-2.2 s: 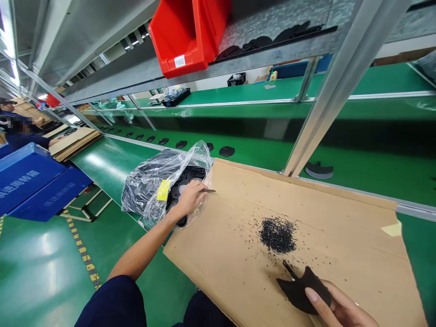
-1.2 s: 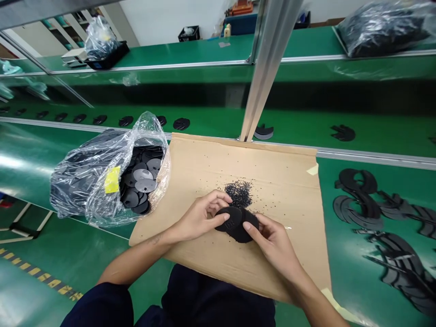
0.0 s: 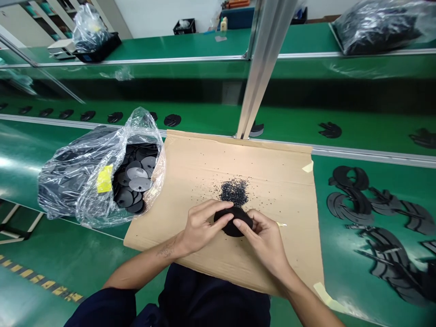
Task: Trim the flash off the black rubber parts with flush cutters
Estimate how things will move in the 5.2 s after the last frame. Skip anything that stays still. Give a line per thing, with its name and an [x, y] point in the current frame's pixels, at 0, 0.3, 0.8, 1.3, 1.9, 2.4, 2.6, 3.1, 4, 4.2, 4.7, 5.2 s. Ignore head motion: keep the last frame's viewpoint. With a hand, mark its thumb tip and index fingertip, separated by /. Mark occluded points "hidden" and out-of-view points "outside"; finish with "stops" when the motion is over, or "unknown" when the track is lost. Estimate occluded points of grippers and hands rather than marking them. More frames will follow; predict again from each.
yellow-handled flush cutters: [281, 224] [281, 224] [281, 224] [281, 224] [281, 224] [281, 224] [281, 224] [257, 230] [247, 225] [248, 217] [247, 217] [240, 222]
curved black rubber part with stem: [237, 227] [236, 225] [231, 229] [230, 235] [230, 241] [230, 230] [226, 224] [223, 221] [220, 222] [218, 215] [226, 216] [216, 218]
black rubber oval disc: [230, 218] [231, 218] [224, 226] [223, 231] [226, 239] [228, 228] [224, 222] [220, 218] [216, 218] [215, 212] [222, 212] [212, 215]
left hand: [232, 215]/[235, 204] [233, 216]/[237, 200] [237, 234]/[243, 216] [237, 239]/[245, 227] [232, 233]/[240, 234] [232, 235]/[244, 232] [233, 230]/[236, 218] [227, 222]/[230, 215] [227, 227]/[230, 218] [227, 219]/[233, 210] [223, 217]/[217, 209] [219, 219]/[225, 212]
right hand: [234, 215]/[244, 228] [235, 218]/[243, 231] [243, 231]/[233, 226] [243, 236]/[236, 237] [239, 234]/[233, 229] [243, 234]/[238, 232] [245, 235]/[242, 219] [257, 235]/[253, 218] [249, 227]/[246, 216] [248, 218]/[247, 207] [237, 216]/[236, 207] [248, 221]/[239, 211]

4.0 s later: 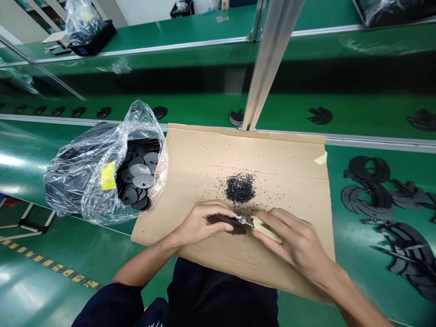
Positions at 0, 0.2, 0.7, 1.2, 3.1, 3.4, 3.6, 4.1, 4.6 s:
yellow-handled flush cutters: [259, 226] [259, 217] [258, 218] [252, 223] hidden [297, 232] stops
curved black rubber part with stem: [229, 224] [226, 216] [236, 217] [223, 219] [179, 110] stops
black rubber oval disc: [225, 221] [224, 214] [231, 213] [219, 217] [179, 109] stops
curved black rubber part with stem: [236, 118] [236, 118] [236, 118] [236, 118] [235, 113] [239, 143] [230, 208] [237, 215] [243, 221]
left hand: [235, 226]/[238, 216] [235, 217]/[241, 207] [230, 215]/[224, 206] [226, 216]/[232, 209] [237, 104]/[233, 101] [236, 142]/[235, 137] [232, 201]/[232, 191] [145, 177]/[147, 178] [145, 175]/[147, 176]
right hand: [259, 225]/[255, 214] [257, 215]/[255, 204] [245, 214]/[244, 204] [257, 219]/[247, 208] unknown

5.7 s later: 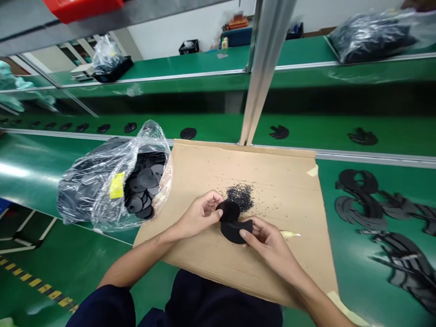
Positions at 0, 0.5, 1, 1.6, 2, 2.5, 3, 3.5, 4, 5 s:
yellow-handled flush cutters: [287, 234] [287, 234] [287, 234] [287, 234] [287, 234] [287, 234] [263, 237] [266, 237] [252, 234] [254, 229]
curved black rubber part with stem: [236, 231] [237, 228] [239, 229] [242, 232] [240, 234] [239, 235] [228, 221] [227, 226] [222, 225] [233, 219]
black rubber oval disc: [228, 211] [233, 212] [236, 218] [235, 228] [233, 230] [232, 231] [224, 219] [223, 224] [219, 224] [229, 217]
left hand: [226, 210]/[222, 206] [233, 211]/[231, 203] [237, 217]/[239, 208] [245, 239]/[250, 224] [243, 244]/[250, 223] [243, 242]/[249, 231] [232, 229]/[241, 215] [234, 234]/[236, 224] [234, 239]/[237, 226] [234, 227]/[231, 222]
right hand: [239, 226]/[239, 232] [240, 225]/[243, 231] [240, 224]/[241, 232] [247, 234]/[238, 234] [248, 239]/[238, 235] [246, 240]/[240, 241] [253, 251]/[253, 224] [265, 242]/[257, 224] [252, 237]/[247, 225] [246, 226]/[243, 218]

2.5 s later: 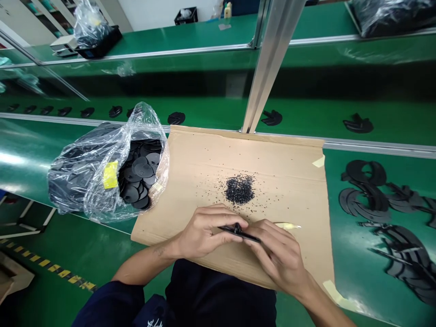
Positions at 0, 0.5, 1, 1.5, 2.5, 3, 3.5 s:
yellow-handled flush cutters: [285, 226] [266, 231] [269, 231] [255, 229] [256, 223] [259, 225] [257, 227]
curved black rubber part with stem: [243, 235] [229, 218] [228, 222] [223, 221] [235, 214] [235, 224] [236, 227]
black rubber oval disc: [234, 231] [225, 216] [224, 220] [219, 220] [231, 212] [231, 220] [232, 224]
left hand: [245, 238]/[251, 225] [233, 223]/[243, 208] [234, 227]/[237, 216] [234, 232]/[238, 220] [235, 219]/[232, 214] [229, 219]/[240, 212] [231, 224]/[243, 216]
right hand: [248, 234]/[241, 235] [253, 243]/[254, 216] [267, 236]/[260, 217] [253, 230]/[248, 218] [247, 219]/[245, 212] [264, 219]/[255, 211] [263, 216]/[254, 213]

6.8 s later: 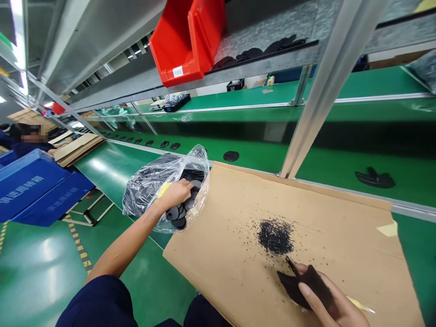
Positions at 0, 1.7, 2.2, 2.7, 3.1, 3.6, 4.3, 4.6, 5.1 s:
curved black rubber part with stem: [305, 287] hidden hidden [270, 300] [281, 291] [278, 284] [278, 281] [278, 289] [279, 290]
black rubber oval disc: hidden hidden hidden [262, 280] [275, 275] [274, 273] [267, 273] [269, 283] [271, 286]

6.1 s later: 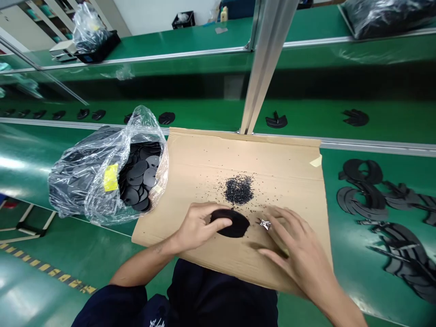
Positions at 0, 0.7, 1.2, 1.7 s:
yellow-handled flush cutters: [270, 227] [263, 230] [256, 224] [260, 215]
curved black rubber part with stem: [232, 226] [231, 222] [230, 219] [237, 212]
black rubber oval disc: [229, 221] [227, 219] [226, 217] [233, 209]
left hand: [233, 220]/[233, 212] [236, 226]/[243, 215] [234, 223]/[240, 213] [235, 212]/[235, 206]
right hand: [259, 239]/[260, 213] [258, 231]/[251, 213] [254, 222]/[252, 215] [247, 211]/[246, 206]

